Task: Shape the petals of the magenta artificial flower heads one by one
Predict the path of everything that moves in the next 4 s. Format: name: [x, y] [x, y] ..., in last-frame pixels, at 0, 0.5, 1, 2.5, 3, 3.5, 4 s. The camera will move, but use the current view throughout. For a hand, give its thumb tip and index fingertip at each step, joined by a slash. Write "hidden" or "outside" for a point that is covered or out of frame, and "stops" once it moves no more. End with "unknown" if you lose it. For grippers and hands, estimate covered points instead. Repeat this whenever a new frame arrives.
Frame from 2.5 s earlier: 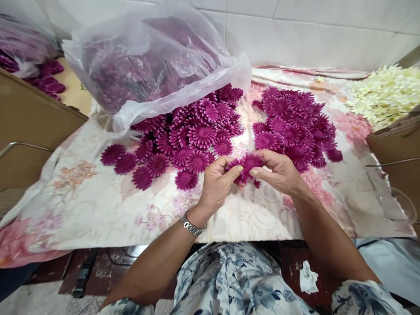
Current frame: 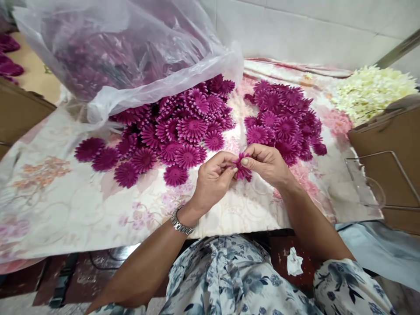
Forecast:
magenta artificial flower head: [242, 167] [329, 121] hidden hidden hidden hidden hidden
magenta artificial flower head: hidden hidden hidden [263, 180] [312, 191] [308, 178] [275, 178]
left hand: [239, 168]/[239, 162] [229, 161]/[230, 158] [243, 205]/[242, 214] [270, 177]/[267, 172] [319, 184]/[317, 185] [305, 168]/[324, 180] [273, 172]/[276, 178]
right hand: [241, 161]/[243, 163] [316, 122]/[297, 129] [209, 158]/[208, 150] [347, 197]/[352, 189] [350, 195]/[348, 193] [296, 208]/[297, 181] [270, 205]/[275, 177]

